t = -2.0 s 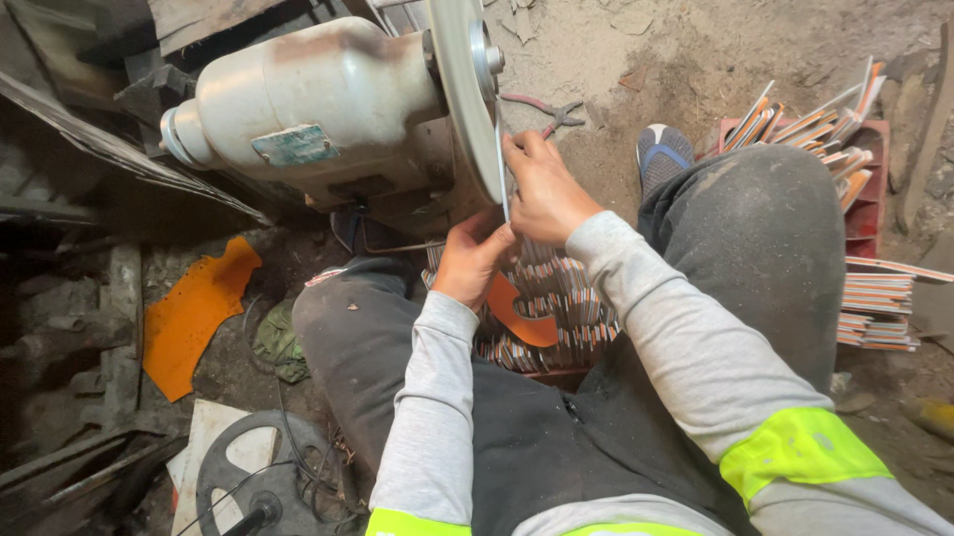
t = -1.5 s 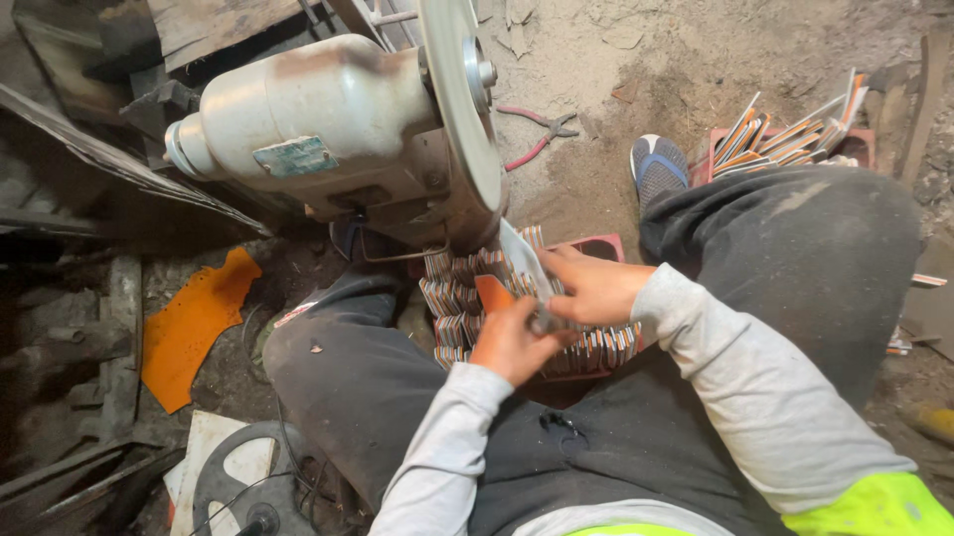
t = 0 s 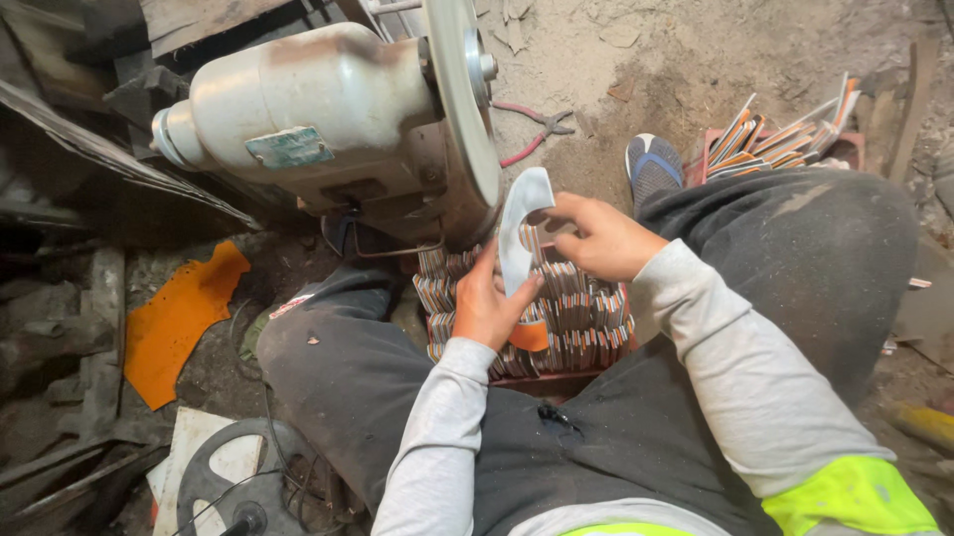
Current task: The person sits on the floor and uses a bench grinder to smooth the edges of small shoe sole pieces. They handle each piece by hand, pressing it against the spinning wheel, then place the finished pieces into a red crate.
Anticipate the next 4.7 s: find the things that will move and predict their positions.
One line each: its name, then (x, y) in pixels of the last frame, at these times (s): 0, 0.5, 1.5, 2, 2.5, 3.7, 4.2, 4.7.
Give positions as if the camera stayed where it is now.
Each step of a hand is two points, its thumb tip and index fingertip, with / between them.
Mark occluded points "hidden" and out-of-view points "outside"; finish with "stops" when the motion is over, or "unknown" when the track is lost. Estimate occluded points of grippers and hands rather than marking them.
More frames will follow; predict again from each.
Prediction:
light gray curved sole piece: (514, 226) (495, 185) (494, 181) (502, 250) (533, 253) (543, 213) (502, 187) (528, 263)
left hand: (538, 283)/(509, 241) (505, 241)/(512, 218) (510, 240)/(513, 217) (510, 299)/(487, 255) (487, 291)/(459, 248) (551, 289)/(526, 246) (516, 244)/(520, 223) (521, 331)/(511, 293)
right hand: (561, 240)/(534, 219) (515, 207)/(499, 161) (519, 198)/(494, 151) (559, 220)/(524, 216) (567, 257)/(565, 245) (549, 230)/(559, 214) (525, 195)/(506, 150) (553, 279)/(529, 250)

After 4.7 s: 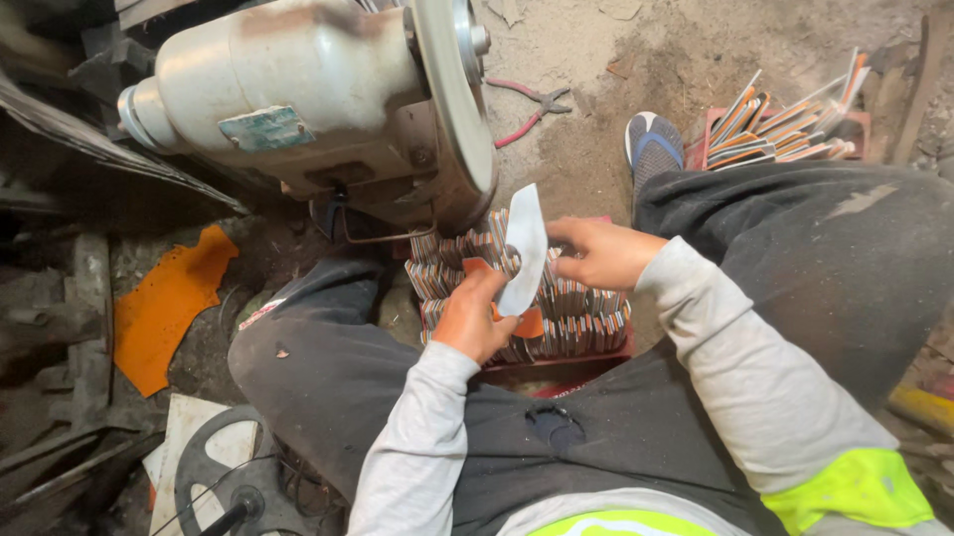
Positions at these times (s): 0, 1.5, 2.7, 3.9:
light gray curved sole piece: (528, 249) (583, 285) stops
orange curved sole piece: (522, 323) (538, 229) (531, 210) (505, 184)
left hand: (520, 319)/(510, 279) (545, 276)/(525, 243) (550, 261)/(535, 236) (532, 246)/(530, 242)
right hand: (554, 266)/(529, 235) (545, 178)/(552, 176) (534, 181)/(522, 170) (527, 197)/(503, 143)

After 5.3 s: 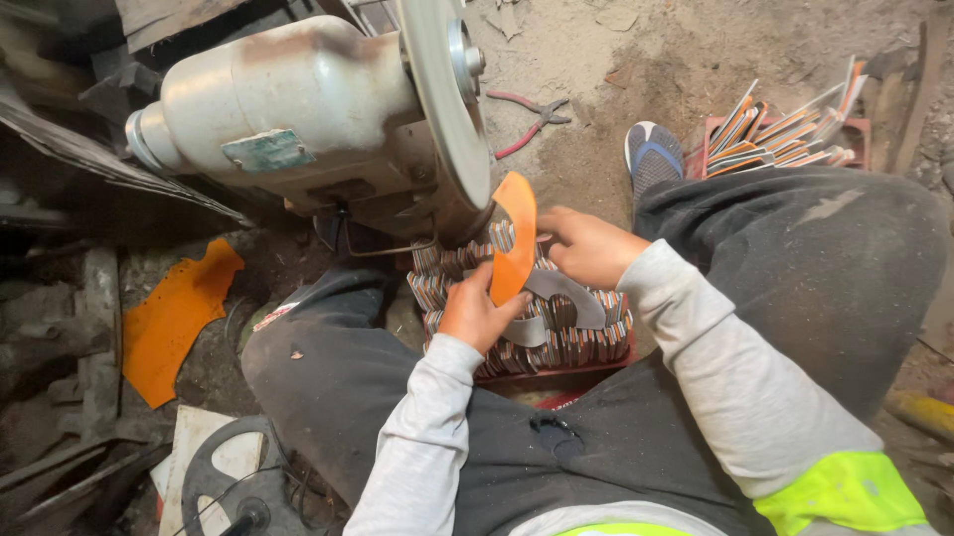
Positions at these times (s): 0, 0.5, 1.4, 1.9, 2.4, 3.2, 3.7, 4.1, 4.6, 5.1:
orange curved sole piece: (520, 238) (487, 167) (553, 230) (510, 205) (491, 176) (496, 179) (492, 206) (504, 198) (501, 235) (491, 179)
left hand: (529, 301)/(512, 271) (505, 217)/(509, 229) (560, 313)/(515, 253) (560, 261)/(543, 238) (520, 237)/(523, 230) (530, 237)/(527, 226) (531, 269)/(532, 259) (545, 254)/(525, 230) (542, 288)/(514, 264) (525, 235)/(524, 230)
right hand: (552, 251)/(519, 229) (516, 190)/(492, 142) (576, 247)/(567, 209) (525, 198)/(507, 167) (517, 191)/(490, 147) (517, 184)/(494, 149) (519, 222)/(488, 188) (521, 195)/(502, 173) (533, 230)/(504, 206) (514, 186)/(485, 145)

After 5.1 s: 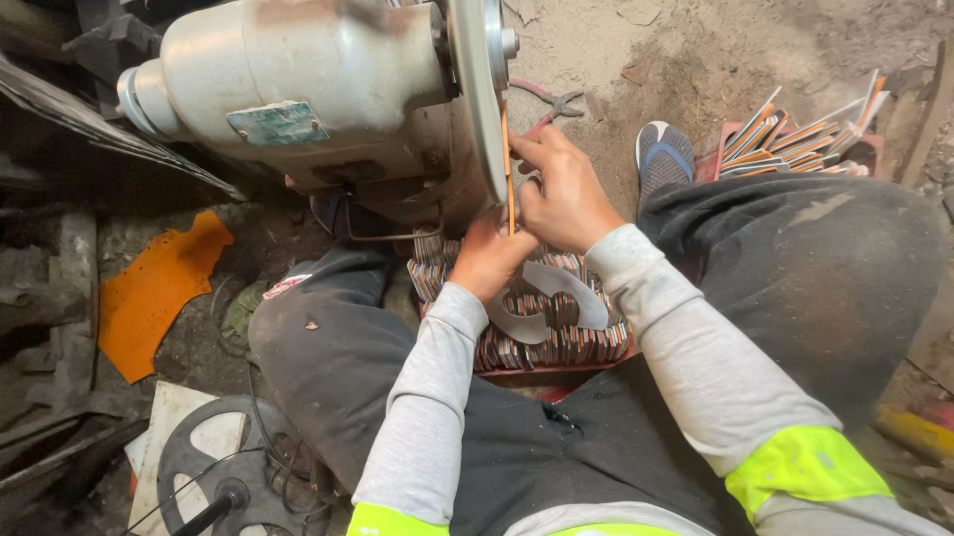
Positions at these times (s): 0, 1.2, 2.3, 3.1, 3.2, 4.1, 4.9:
orange curved sole piece: (507, 171) (510, 176) (498, 174) (523, 175) (512, 166) (524, 236) (507, 188)
left hand: (537, 232)/(536, 226) (543, 248)/(539, 216) (526, 249)/(524, 212) (538, 254)/(533, 216) (535, 246)/(530, 212) (524, 307)/(508, 264) (531, 260)/(526, 224)
right hand: (532, 180)/(504, 136) (533, 176)/(513, 145) (526, 190)/(505, 145) (540, 187)/(525, 151) (537, 182)/(521, 141) (540, 258)/(517, 234) (531, 214)/(510, 165)

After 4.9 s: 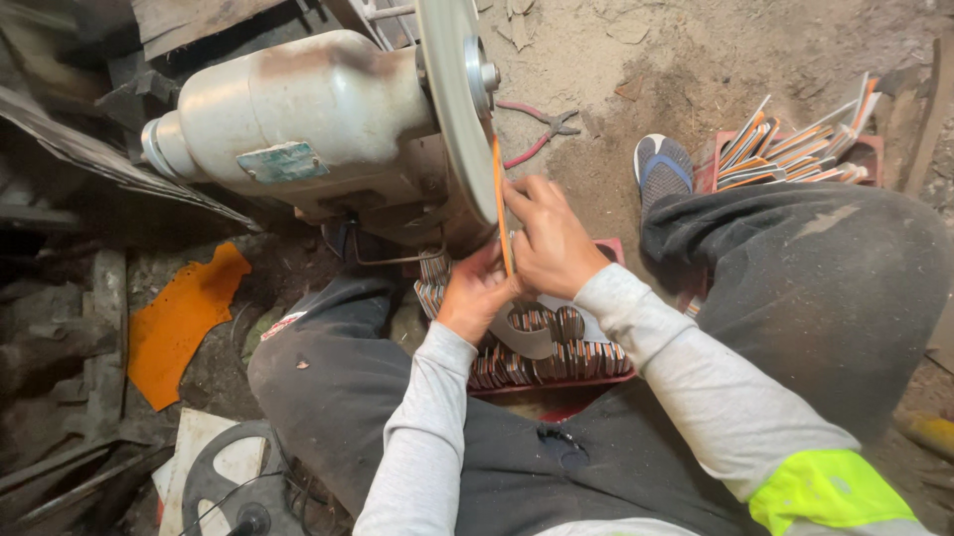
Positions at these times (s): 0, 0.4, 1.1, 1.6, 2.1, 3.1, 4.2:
orange curved sole piece: (501, 208) (499, 206) (503, 193) (502, 216) (545, 256) (501, 207) (501, 228)
left hand: (527, 278)/(522, 242) (527, 277)/(524, 241) (528, 259)/(526, 231) (525, 286)/(527, 259) (567, 317)/(531, 284) (524, 265)/(528, 247) (526, 287)/(528, 265)
right hand: (524, 233)/(502, 187) (526, 229)/(499, 185) (531, 214)/(508, 166) (528, 248)/(504, 199) (570, 260)/(561, 231) (541, 225)/(501, 184) (543, 235)/(507, 202)

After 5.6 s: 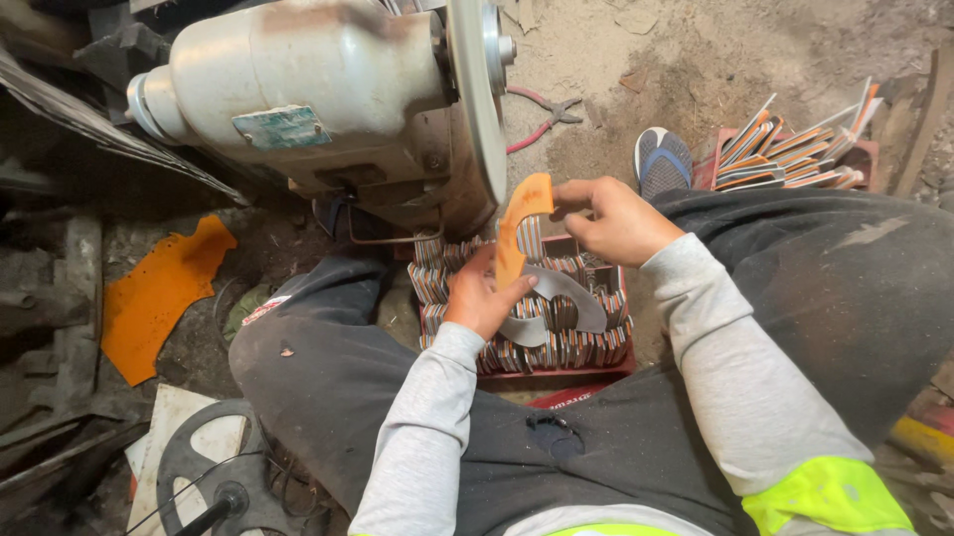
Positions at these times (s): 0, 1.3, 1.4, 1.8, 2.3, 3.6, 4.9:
orange curved sole piece: (514, 220) (516, 165) (512, 163) (518, 229) (558, 276) (586, 293) (586, 293)
light gray curved sole piece: (517, 329) (517, 329) (517, 329) (517, 329) (504, 309) (540, 264) (543, 230)
left hand: (534, 283)/(511, 250) (535, 238)/(533, 207) (530, 235)/(529, 207) (541, 308)/(537, 271) (515, 333)/(515, 304) (526, 274)/(534, 282) (546, 283)/(528, 252)
right hand: (565, 219)/(538, 195) (552, 192)/(520, 149) (546, 193)/(516, 145) (555, 257)/(522, 221) (580, 273)/(563, 257) (571, 249)/(566, 237) (565, 233)/(543, 201)

